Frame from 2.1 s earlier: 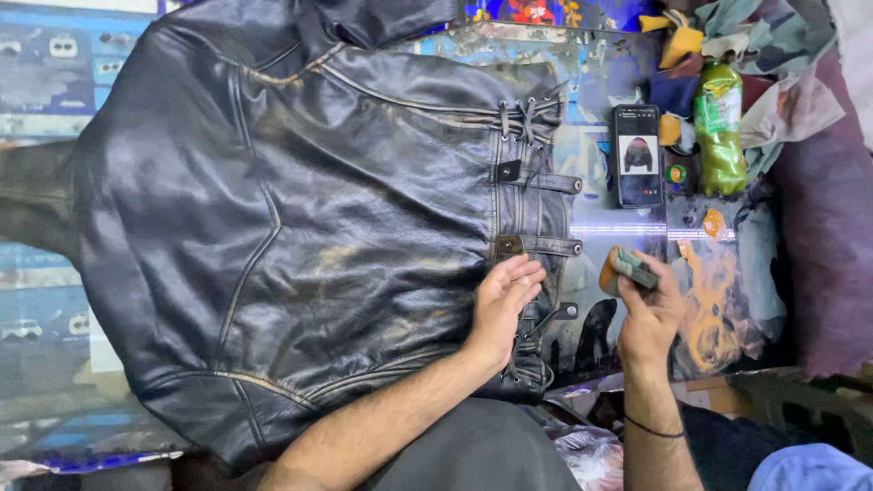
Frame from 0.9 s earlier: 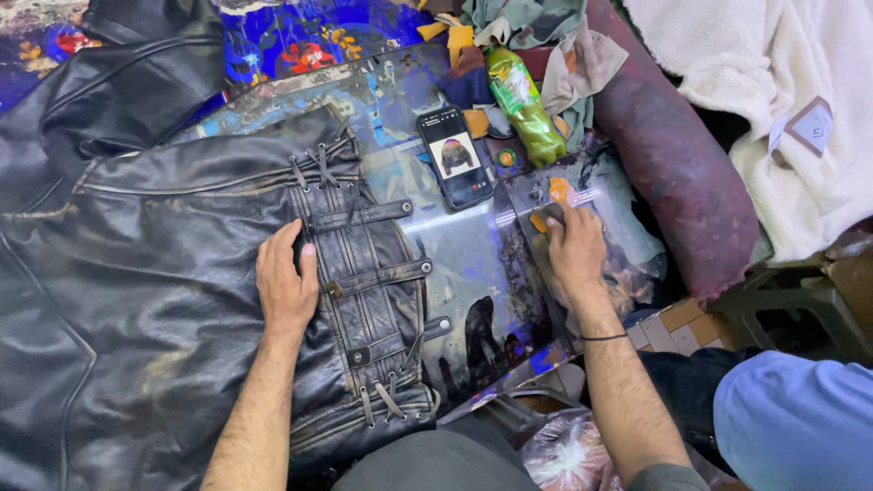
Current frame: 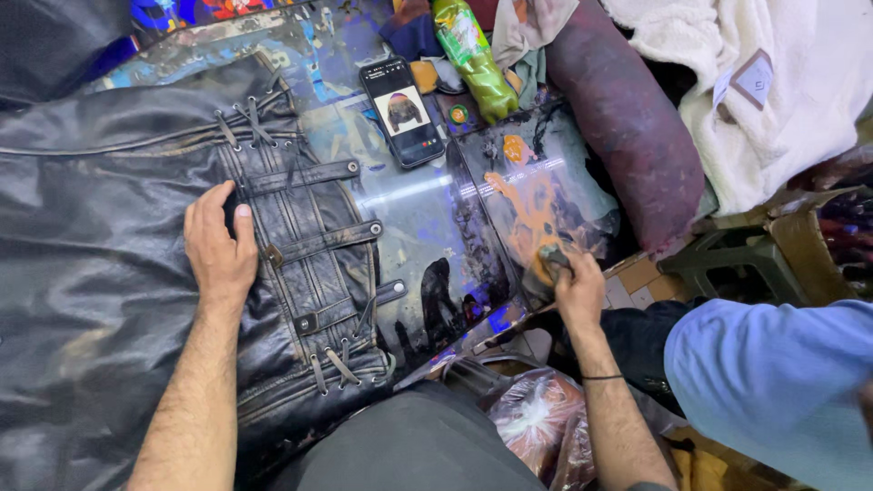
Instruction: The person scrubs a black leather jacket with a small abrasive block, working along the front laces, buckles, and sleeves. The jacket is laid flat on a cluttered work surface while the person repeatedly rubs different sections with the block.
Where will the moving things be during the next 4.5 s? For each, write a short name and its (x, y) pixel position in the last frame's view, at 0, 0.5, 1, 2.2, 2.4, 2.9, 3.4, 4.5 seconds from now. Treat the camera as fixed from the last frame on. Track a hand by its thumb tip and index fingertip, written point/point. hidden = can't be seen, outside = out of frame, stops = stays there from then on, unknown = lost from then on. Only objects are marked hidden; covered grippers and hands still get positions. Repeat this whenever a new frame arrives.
orange and grey sponge block: (551, 259) (550, 259) (540, 282) (528, 268) (428, 289) (325, 284) (309, 254) (235, 205)
black leather jacket: (102, 286) (102, 286) (102, 286) (102, 286) (102, 286) (102, 286) (69, 278) outside
left hand: (243, 207)/(229, 185) (245, 207)/(231, 184) (244, 205)/(230, 181) (270, 203)/(280, 176) (260, 192)/(273, 166) (263, 200)/(267, 147) (270, 145)/(271, 143) (147, 218)/(139, 193)
right hand: (570, 264)/(568, 251) (566, 263)/(568, 250) (561, 276)/(545, 262) (522, 265)/(527, 256) (440, 284)/(429, 269) (340, 275)/(328, 261) (314, 250)/(312, 234) (235, 207)/(253, 200)

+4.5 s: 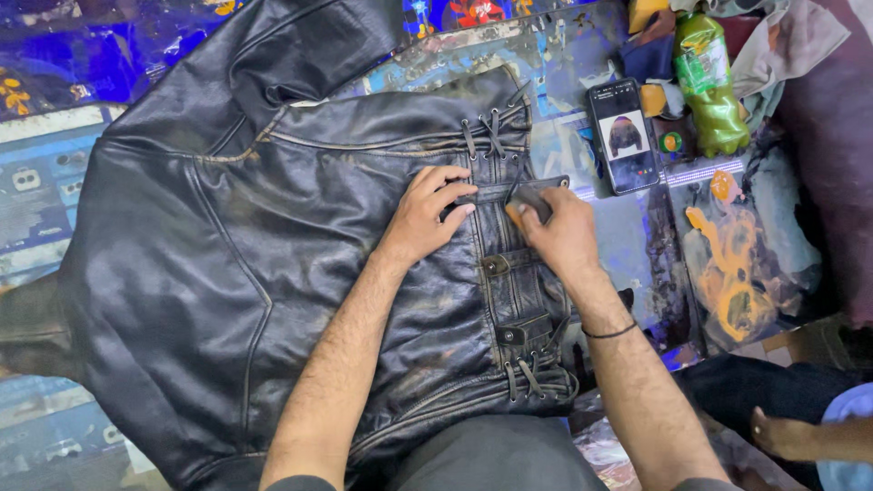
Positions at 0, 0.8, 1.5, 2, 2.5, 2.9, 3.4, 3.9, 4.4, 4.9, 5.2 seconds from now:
orange and grey sponge block: (527, 206) (529, 160) (594, 228) (598, 241) (614, 234) (607, 241) (578, 233) (571, 207) (578, 203) (564, 201) (542, 185)
left hand: (469, 212)/(473, 191) (464, 211)/(464, 197) (482, 185)/(491, 167) (540, 154)/(535, 146) (528, 110)/(519, 85) (554, 211)/(546, 175) (503, 207)/(506, 181) (531, 194)/(521, 189) (502, 198)/(527, 188) (515, 194)/(522, 163) (515, 196)/(517, 164)
right hand: (529, 209)/(542, 203) (548, 178)/(535, 148) (590, 225)/(599, 205) (596, 237)/(603, 218) (617, 232)/(620, 216) (625, 241)/(619, 220) (581, 230)/(581, 216) (583, 199)/(573, 180) (590, 197)/(583, 181) (583, 212)/(564, 187) (560, 191)/(537, 173)

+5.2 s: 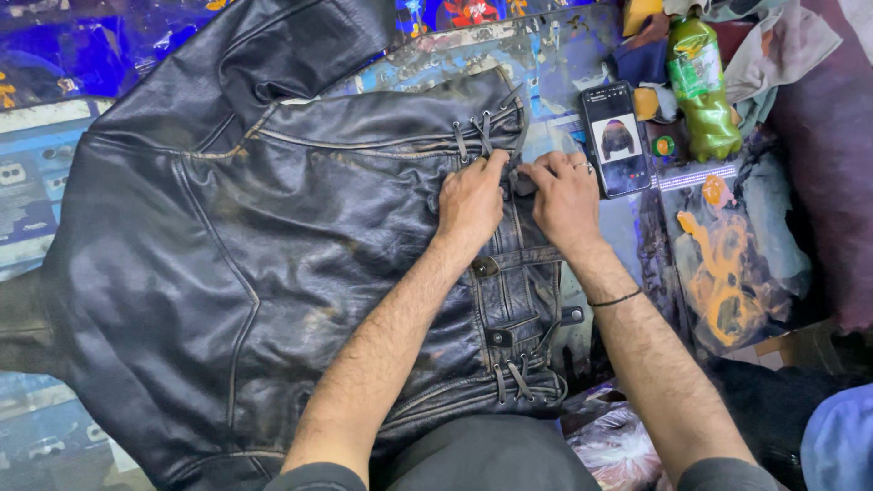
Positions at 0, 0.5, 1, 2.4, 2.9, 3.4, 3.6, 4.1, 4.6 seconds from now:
orange and grey sponge block: (525, 181) (555, 201) (519, 178) (514, 199) (499, 210) (467, 217) (468, 206) (525, 225) (531, 187)
left hand: (499, 192)/(501, 160) (488, 202)/(487, 183) (469, 210)/(454, 168) (465, 202)/(471, 190) (466, 201)/(474, 194) (436, 186)/(471, 187) (428, 184)/(462, 174) (470, 198)/(469, 175) (474, 207)/(460, 170)
right hand: (543, 187)/(520, 169) (553, 211)/(552, 187) (520, 189)/(516, 168) (541, 216)/(517, 195) (514, 235)/(493, 216) (482, 234)/(471, 206) (470, 220)/(469, 190) (533, 238)/(525, 208) (542, 206)/(520, 178)

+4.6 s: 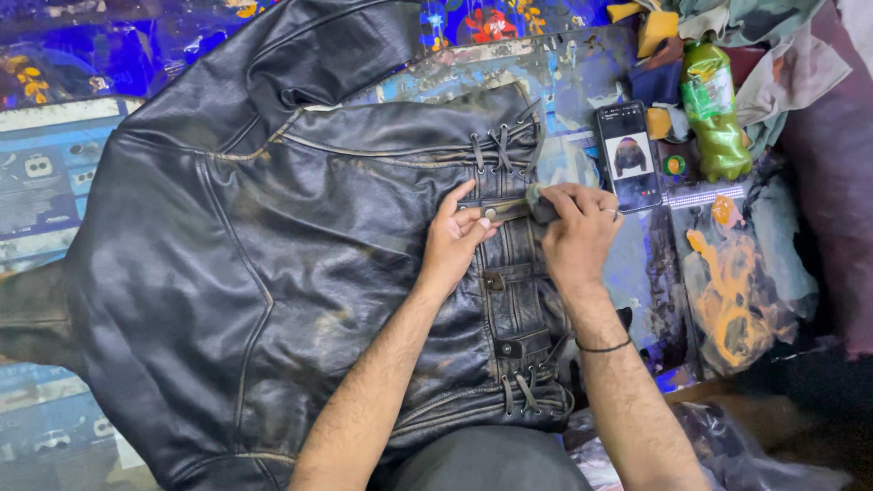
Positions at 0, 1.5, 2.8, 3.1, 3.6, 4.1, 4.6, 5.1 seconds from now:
orange and grey sponge block: (543, 205) (460, 186) (580, 196) (565, 186) (495, 190) (474, 190) (509, 160) (530, 164)
left hand: (485, 220)/(472, 184) (454, 225)/(410, 185) (494, 217)/(513, 210) (489, 206)/(505, 200) (530, 205)/(526, 201) (524, 201)/(526, 202) (522, 201)/(529, 194) (529, 203)/(537, 193)
right hand: (553, 223)/(533, 195) (477, 201)/(453, 178) (574, 202)/(585, 176) (558, 193)/(567, 166) (510, 199)/(482, 189) (489, 210)/(469, 203) (523, 167)/(498, 158) (549, 170)/(522, 160)

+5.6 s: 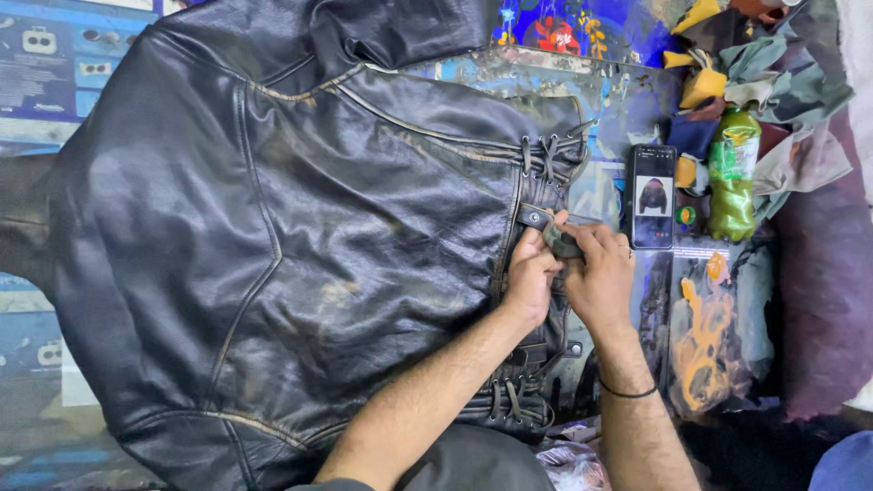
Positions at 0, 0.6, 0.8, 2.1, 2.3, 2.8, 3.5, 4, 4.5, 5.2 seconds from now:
orange and grey sponge block: (562, 241) (581, 264) (545, 265) (518, 218) (516, 214) (563, 208) (512, 236) (620, 334) (596, 358) (561, 345)
left hand: (558, 258)/(555, 215) (526, 199)/(542, 184) (537, 212)/(566, 197) (538, 202)/(570, 185) (539, 204)/(571, 186) (560, 184)/(563, 187) (448, 253)/(461, 232) (503, 378)/(507, 336) (521, 406)/(531, 376) (496, 361)/(478, 340)
right hand: (576, 255)/(565, 227) (593, 275)/(587, 250) (562, 286)/(551, 256) (530, 236)/(522, 204) (522, 235)/(515, 205) (570, 226)/(564, 197) (523, 255)/(521, 227) (617, 339)/(631, 320) (597, 357)/(603, 333) (558, 342)/(557, 332)

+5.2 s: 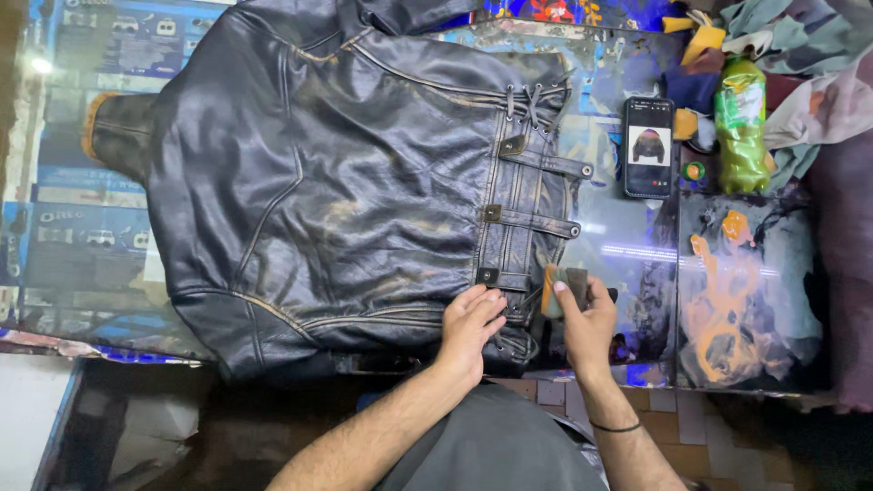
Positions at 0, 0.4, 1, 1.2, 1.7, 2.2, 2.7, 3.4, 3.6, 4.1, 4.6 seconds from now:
orange and grey sponge block: (563, 291) (520, 286) (586, 293) (593, 289) (498, 259) (509, 272) (528, 239) (496, 286) (562, 296) (562, 389) (582, 364)
black leather jacket: (348, 184) (352, 178) (358, 178) (350, 181) (322, 184) (300, 198) (277, 177) (277, 177) (277, 177) (343, 166) (303, 144)
left hand: (491, 299)/(485, 288) (488, 296)/(493, 285) (472, 283)/(495, 290) (483, 274)/(498, 286) (510, 270)/(513, 276) (519, 287)/(512, 267) (450, 320)/(457, 309) (395, 332)/(402, 313) (336, 292)/(345, 276) (219, 119)/(234, 101) (321, 15)/outside
right hand: (558, 285)/(561, 278) (520, 290)/(527, 276) (581, 291)/(590, 278) (589, 286)/(595, 274) (526, 255)/(498, 244) (524, 265)/(494, 270) (541, 254)/(521, 228) (502, 293)/(499, 270) (562, 296)/(567, 287) (574, 404)/(579, 391) (581, 379)/(597, 370)

